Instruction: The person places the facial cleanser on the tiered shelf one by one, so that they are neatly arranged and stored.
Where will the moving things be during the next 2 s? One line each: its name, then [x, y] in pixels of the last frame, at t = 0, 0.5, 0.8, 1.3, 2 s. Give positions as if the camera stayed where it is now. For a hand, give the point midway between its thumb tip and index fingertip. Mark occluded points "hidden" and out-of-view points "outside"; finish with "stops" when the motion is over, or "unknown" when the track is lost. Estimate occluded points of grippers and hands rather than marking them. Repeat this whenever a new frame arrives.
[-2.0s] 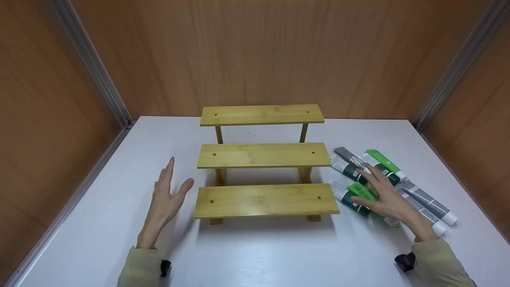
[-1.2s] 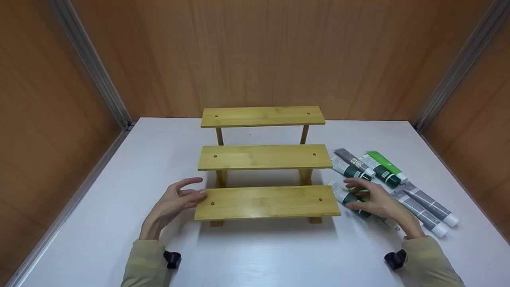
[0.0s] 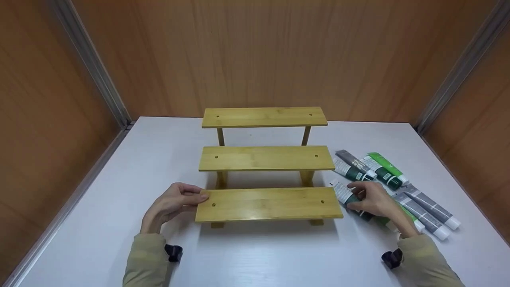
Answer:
white and dark green cleanser tube: [351, 200] [352, 193] [354, 188] [353, 179] [342, 157]
right hand: [344, 198] [347, 193] [348, 188] [348, 177] [338, 155]

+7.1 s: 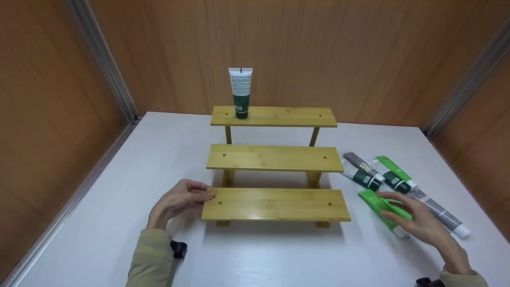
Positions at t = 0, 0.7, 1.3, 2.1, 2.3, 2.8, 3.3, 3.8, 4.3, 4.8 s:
bright green cleanser tube with white cap: [383, 214] [383, 214] [385, 216] [385, 220] [385, 219] [385, 219] [386, 214] [384, 209] [382, 199] [380, 189]
right hand: [375, 205] [379, 216] [382, 215] [377, 217] [377, 217] [378, 216] [380, 210] [378, 203] [379, 194] [376, 186]

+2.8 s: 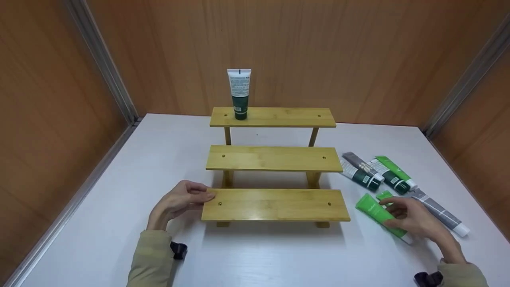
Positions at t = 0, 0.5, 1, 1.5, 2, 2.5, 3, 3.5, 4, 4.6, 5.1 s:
bright green cleanser tube with white cap: [385, 218] [386, 214] [384, 208] [382, 199] [379, 188] [375, 178] [365, 167] [355, 157] [349, 145] [338, 130] [325, 117]
right hand: [377, 215] [379, 210] [378, 203] [379, 193] [375, 185] [370, 176] [360, 166] [352, 155] [345, 143] [335, 127] [322, 116]

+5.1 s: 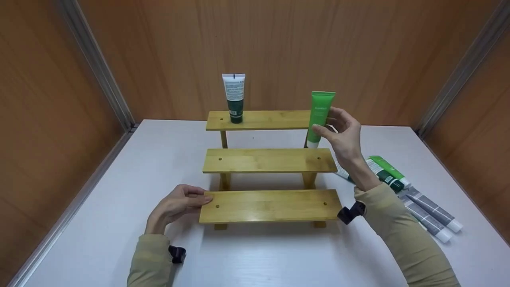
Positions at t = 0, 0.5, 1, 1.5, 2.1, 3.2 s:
bright green cleanser tube with white cap: [318, 119] [304, 110] [292, 102] [283, 99] [277, 96] [275, 96]
right hand: [315, 118] [301, 108] [289, 100] [280, 97] [273, 94] [274, 95]

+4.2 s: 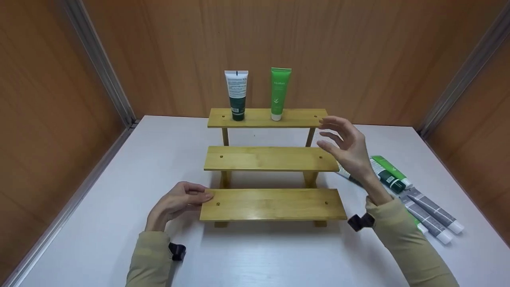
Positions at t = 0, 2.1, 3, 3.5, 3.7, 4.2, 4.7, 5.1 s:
right hand: [318, 131] [361, 182] [360, 182] [361, 184] [361, 185] [359, 184] [358, 184] [354, 186]

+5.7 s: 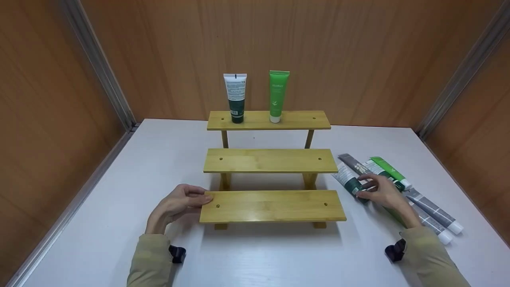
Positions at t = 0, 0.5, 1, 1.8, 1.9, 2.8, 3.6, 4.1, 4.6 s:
white and dark green cleanser tube: [351, 183] [350, 181] [352, 172] [356, 156] [357, 153] [352, 132] [347, 113] [344, 103] [332, 99]
right hand: [353, 187] [353, 187] [356, 178] [356, 164] [356, 162] [350, 140] [345, 123] [341, 114] [329, 109]

